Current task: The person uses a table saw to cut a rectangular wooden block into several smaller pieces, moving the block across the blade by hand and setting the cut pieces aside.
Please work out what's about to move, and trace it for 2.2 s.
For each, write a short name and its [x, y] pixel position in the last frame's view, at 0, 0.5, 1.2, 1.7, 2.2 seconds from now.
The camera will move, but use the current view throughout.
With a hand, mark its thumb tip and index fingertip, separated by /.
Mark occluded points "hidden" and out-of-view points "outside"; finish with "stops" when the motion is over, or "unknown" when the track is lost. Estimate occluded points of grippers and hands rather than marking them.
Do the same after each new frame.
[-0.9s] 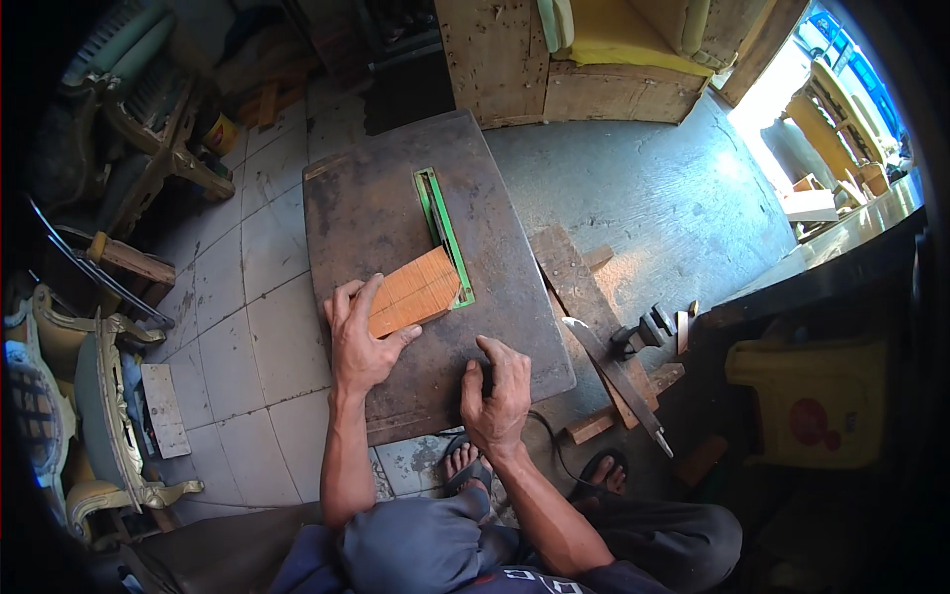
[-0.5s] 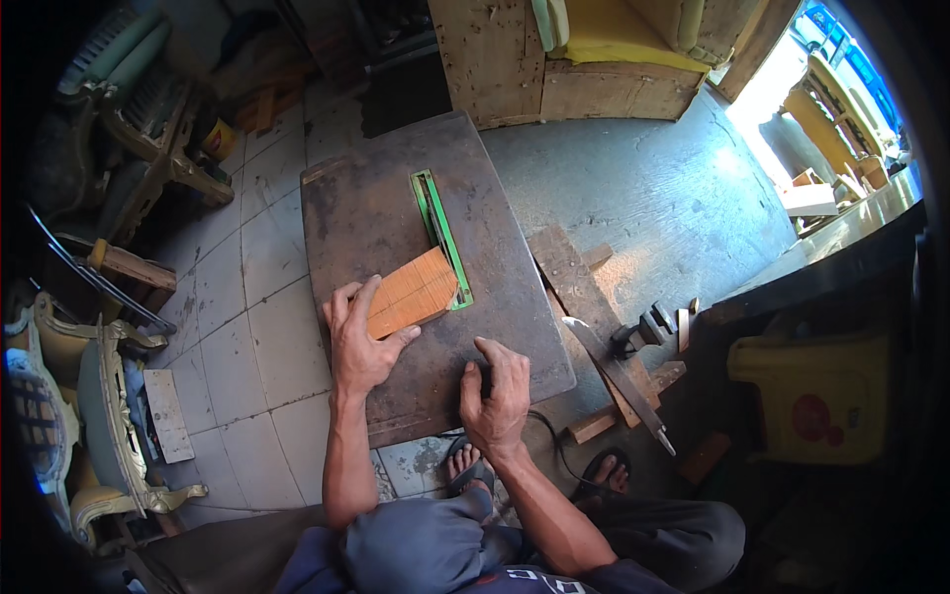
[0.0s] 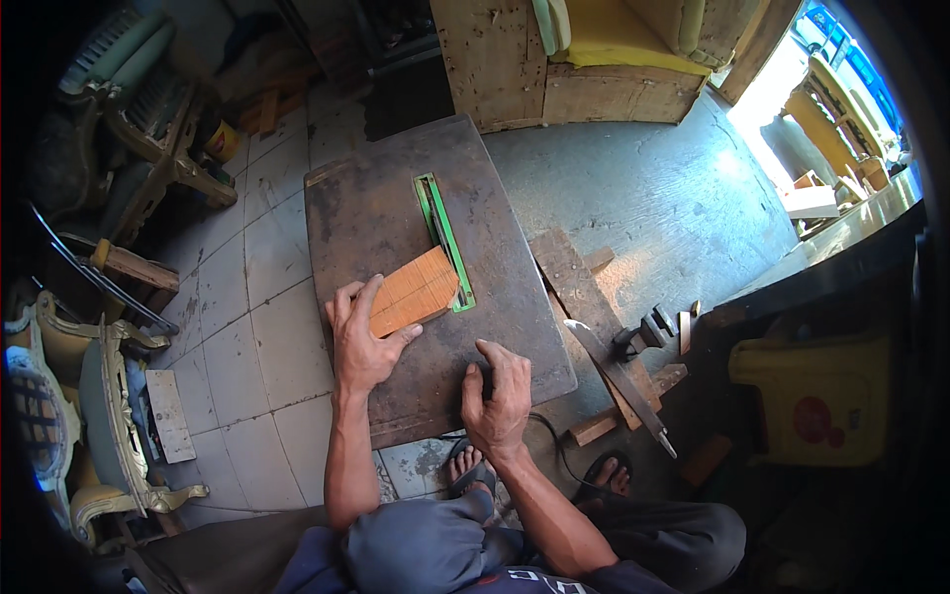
rectangular orange wooden block: [411, 291] [411, 288] [410, 284] [395, 293] [413, 315]
left hand: [415, 333]/[376, 279] [415, 328]/[376, 276] [415, 323]/[374, 273] [405, 330]/[358, 291] [421, 353]/[374, 314]

